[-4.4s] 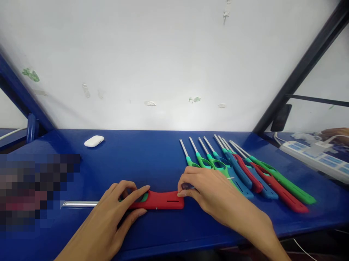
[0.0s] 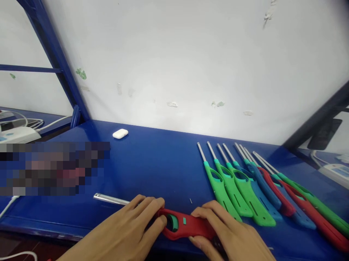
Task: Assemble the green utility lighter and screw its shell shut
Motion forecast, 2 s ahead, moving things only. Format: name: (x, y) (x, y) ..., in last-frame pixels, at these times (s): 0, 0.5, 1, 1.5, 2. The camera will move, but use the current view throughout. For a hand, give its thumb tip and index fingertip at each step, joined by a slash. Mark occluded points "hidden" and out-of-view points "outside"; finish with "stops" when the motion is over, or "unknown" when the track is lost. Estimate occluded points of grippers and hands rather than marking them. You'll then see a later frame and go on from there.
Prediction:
red lighter shell half: (187, 224) (186, 227) (185, 228) (184, 223) (196, 204)
left hand: (149, 221)/(161, 222) (139, 215)/(161, 224) (128, 215)/(164, 215) (135, 214)/(160, 219) (149, 213)/(158, 185)
right hand: (195, 233)/(191, 218) (196, 232)/(189, 219) (196, 232)/(189, 220) (190, 233)/(183, 214) (207, 210)/(204, 202)

